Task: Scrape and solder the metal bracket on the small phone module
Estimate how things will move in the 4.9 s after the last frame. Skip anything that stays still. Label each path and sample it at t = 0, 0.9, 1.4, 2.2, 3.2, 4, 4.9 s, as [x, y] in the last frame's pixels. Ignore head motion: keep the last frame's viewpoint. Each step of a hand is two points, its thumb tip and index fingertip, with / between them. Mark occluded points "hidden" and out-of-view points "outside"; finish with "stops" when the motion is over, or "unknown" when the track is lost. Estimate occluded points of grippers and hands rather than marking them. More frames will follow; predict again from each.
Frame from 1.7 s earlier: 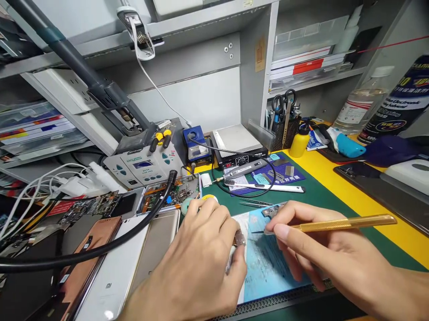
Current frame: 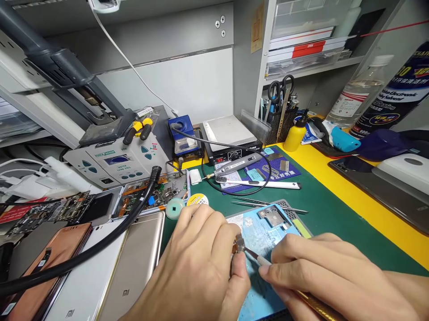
gold-handled precision knife: [305, 298] [317, 289] [319, 288] [322, 287] [334, 255] [322, 236] [328, 243]
left hand: [230, 247]/[238, 251] [232, 249]/[243, 251] [234, 248]/[247, 248] [245, 251]/[246, 252] [233, 250]/[243, 258] [233, 251]/[241, 261] [236, 246]/[240, 252]
right hand: [283, 274]/[267, 286] [281, 269]/[269, 280] [278, 277]/[268, 286] [271, 269]/[265, 268] [272, 253]/[278, 270] [268, 249]/[282, 265] [265, 247]/[284, 268]

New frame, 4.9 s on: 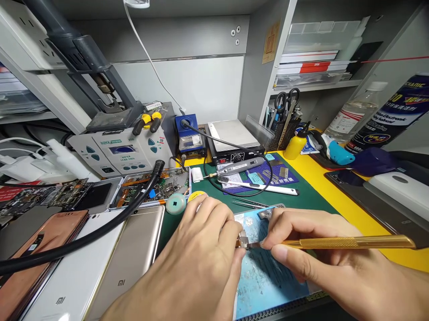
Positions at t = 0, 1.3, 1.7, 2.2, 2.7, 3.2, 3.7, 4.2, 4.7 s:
gold-handled precision knife: [327, 243] [304, 213] [304, 215] [307, 221] [311, 224] [312, 229] [316, 233] [330, 260] [325, 253]
left hand: [238, 242]/[241, 249] [235, 239]/[241, 242] [236, 239]/[240, 242] [236, 240]/[240, 243] [234, 240]/[239, 242] [236, 240]/[243, 240] stops
right hand: [267, 243]/[283, 265] [267, 216]/[276, 234] [260, 229]/[272, 232] [259, 242]/[275, 244] [263, 240]/[278, 253] [262, 234]/[275, 251] [264, 238]/[271, 256] [275, 255]/[277, 270] [274, 254]/[286, 274]

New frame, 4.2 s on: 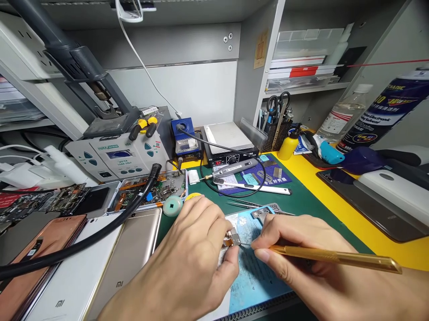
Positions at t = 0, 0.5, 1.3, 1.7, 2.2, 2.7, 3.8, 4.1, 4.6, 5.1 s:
gold-handled precision knife: [314, 254] [310, 248] [320, 209] [316, 211] [316, 211] [318, 196] [313, 207] [313, 209] [320, 215] [325, 220]
small phone module with metal bracket: [233, 239] [233, 239] [245, 236] [247, 239] [245, 238] [236, 231] [244, 233] [243, 236] stops
left hand: [229, 240]/[234, 241] [229, 240]/[236, 238] [233, 241]/[248, 232] [235, 244]/[249, 234] [235, 243]/[249, 235] [233, 232]/[244, 228] [234, 239]/[250, 227] [235, 241]/[247, 232] [235, 239]/[248, 234] [234, 240]/[249, 236]
right hand: [265, 252]/[267, 266] [263, 250]/[274, 269] [280, 207]/[288, 226] [276, 212]/[285, 228] [276, 209]/[283, 227] [280, 194]/[288, 210] [274, 212]/[286, 228] [275, 210]/[281, 230] [280, 217]/[282, 236] [280, 221]/[265, 226]

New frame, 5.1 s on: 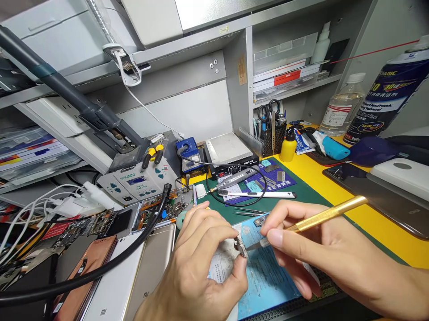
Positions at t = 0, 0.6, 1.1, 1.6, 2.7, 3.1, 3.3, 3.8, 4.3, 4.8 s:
gold-handled precision knife: [305, 225] [317, 233] [317, 242] [322, 246] [313, 273] [319, 252] [321, 255] [321, 275] [319, 280] [332, 274]
small phone module with metal bracket: [240, 246] [239, 245] [236, 248] [235, 248] [236, 255] [237, 249] [238, 243] [237, 242] [239, 243] [242, 249]
left hand: [234, 249]/[243, 244] [232, 249]/[242, 241] [232, 250]/[237, 250] [231, 251]/[237, 249] [231, 244]/[232, 260] [236, 251]/[238, 262] [237, 247]/[239, 258] [238, 247]/[241, 256] [235, 251]/[245, 254] [230, 252]/[248, 252]
right hand: [260, 230]/[259, 234] [265, 240]/[271, 251] [264, 246]/[271, 262] [264, 252]/[268, 260] [268, 268]/[260, 269] [268, 243]/[273, 257] [269, 246]/[275, 262] [281, 259]/[272, 261] [284, 261]/[273, 270] [282, 264]/[281, 275]

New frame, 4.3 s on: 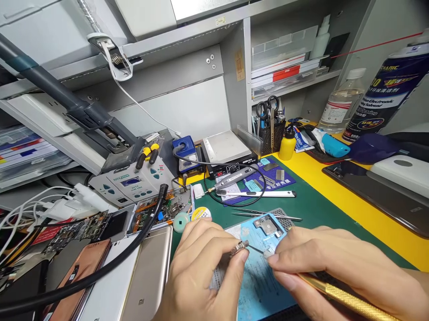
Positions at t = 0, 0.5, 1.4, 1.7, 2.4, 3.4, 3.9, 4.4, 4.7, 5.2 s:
gold-handled precision knife: [325, 289] [338, 281] [342, 266] [341, 268] [334, 289] [324, 289] [322, 290] [321, 291] [319, 293] [323, 284]
left hand: [234, 255]/[245, 259] [228, 256]/[248, 256] [232, 255]/[249, 255] [233, 251]/[247, 254] [233, 255]/[248, 257] [232, 253]/[246, 257] [234, 254]/[247, 257] [235, 251]/[245, 260] [235, 246]/[241, 260] [235, 246]/[242, 254]
right hand: [286, 266]/[275, 279] [284, 269]/[284, 283] [279, 256]/[286, 274] [278, 257]/[283, 275] [290, 258]/[279, 269] [286, 255]/[276, 264] [286, 261]/[272, 273] [269, 280]/[265, 270] [260, 283]/[257, 267] [288, 264]/[275, 270]

